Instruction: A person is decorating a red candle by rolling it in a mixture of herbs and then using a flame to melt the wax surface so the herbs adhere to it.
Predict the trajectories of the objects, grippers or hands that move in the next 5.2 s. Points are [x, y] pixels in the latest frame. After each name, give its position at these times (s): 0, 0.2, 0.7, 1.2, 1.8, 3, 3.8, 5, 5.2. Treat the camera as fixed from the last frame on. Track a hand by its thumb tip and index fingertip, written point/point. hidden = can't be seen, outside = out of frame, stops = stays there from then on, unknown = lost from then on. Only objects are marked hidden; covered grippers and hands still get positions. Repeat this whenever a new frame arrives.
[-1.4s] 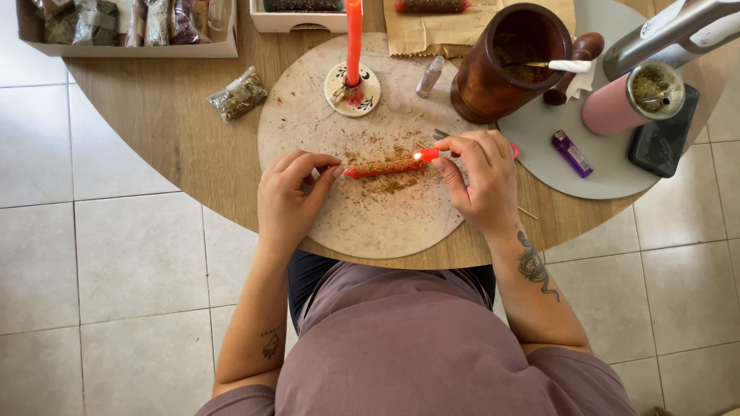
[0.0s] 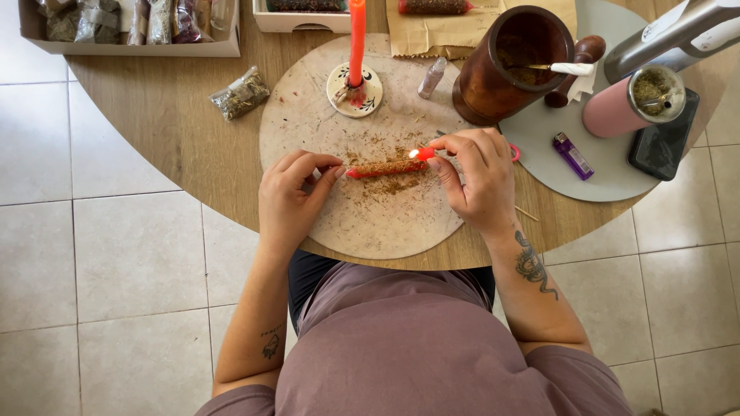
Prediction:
small red candle stub: [425, 154] [424, 154] [426, 151] [425, 152] [421, 153] [414, 154] [409, 153] [402, 154] [400, 154]
right hand: [430, 156]/[434, 145] [429, 156]/[434, 146] [430, 154]/[435, 145] [430, 155]/[435, 145] [426, 157]/[430, 146] [421, 160]/[424, 146] [415, 158]/[419, 143] [408, 160]/[410, 144] [407, 160]/[409, 143]

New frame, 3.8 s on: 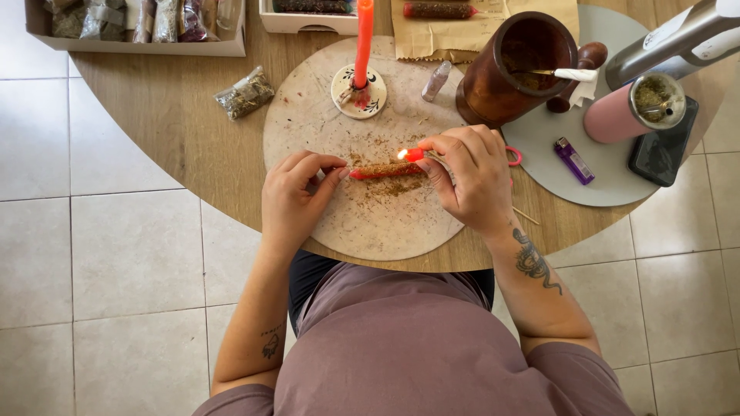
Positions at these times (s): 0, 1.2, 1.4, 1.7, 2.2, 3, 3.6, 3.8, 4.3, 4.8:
small red candle stub: [414, 155] [407, 156] [405, 156] [403, 153] [402, 154] [396, 154] [393, 154] [392, 154] [388, 157] [384, 157]
right hand: [420, 160]/[424, 145] [413, 162]/[415, 146] [412, 161]/[415, 145] [409, 158]/[412, 142] [408, 159]/[411, 142] [401, 162]/[406, 143] unknown

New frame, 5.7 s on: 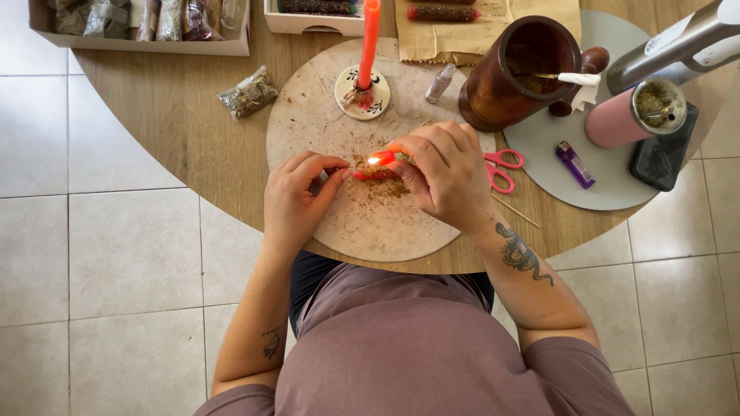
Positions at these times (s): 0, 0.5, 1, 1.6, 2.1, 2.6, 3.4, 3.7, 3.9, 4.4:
small red candle stub: [385, 157] [383, 159] [379, 159] [375, 158] [373, 160] [381, 155] [506, 146] [479, 143] [467, 141] [456, 152]
right hand: [391, 164]/[393, 143] [390, 164]/[392, 145] [386, 163]/[389, 144] [382, 163]/[384, 144] [379, 164]/[382, 145] [388, 159]/[389, 140] [512, 159]/[506, 152] [479, 148]/[487, 144] [467, 145]/[477, 130] [443, 181]/[442, 169]

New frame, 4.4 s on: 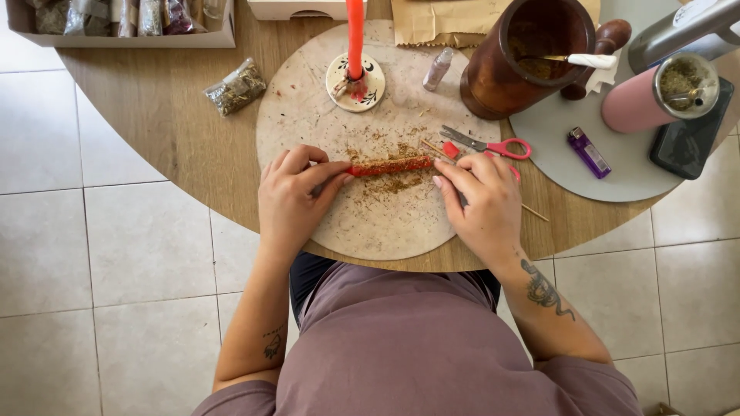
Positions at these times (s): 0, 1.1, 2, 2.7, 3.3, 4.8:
herb-coated red candle: [392, 166] [389, 174] [389, 174] [389, 166] [393, 156] [340, 150]
left hand: [349, 172]/[345, 164] [347, 177]/[343, 170] [348, 176]/[342, 172] [345, 170]/[338, 170] [356, 148]/[351, 153] [280, 151]/[276, 153]
right hand: [439, 176]/[437, 164] [455, 160]/[465, 148] [430, 172]/[431, 162] [429, 166]/[430, 152] [401, 234]/[389, 200] [379, 230]/[392, 167]

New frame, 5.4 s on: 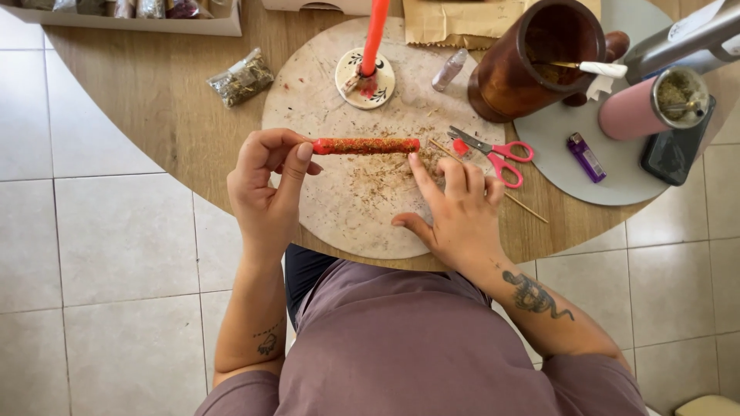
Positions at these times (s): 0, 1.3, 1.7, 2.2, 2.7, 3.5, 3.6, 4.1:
herb-coated red candle: [367, 146] [377, 151] [400, 168] [383, 169] [390, 168] [400, 166] stops
left hand: [306, 144]/[303, 147] [328, 150]/[327, 151] [356, 165]/[348, 170] stops
right hand: [395, 218]/[414, 157] [418, 162]/[426, 161] [408, 156]/[412, 155] [374, 162]/[378, 161] [389, 160]/[393, 159] [411, 158]/[415, 156] [407, 159]/[412, 156] [418, 157]/[422, 156]

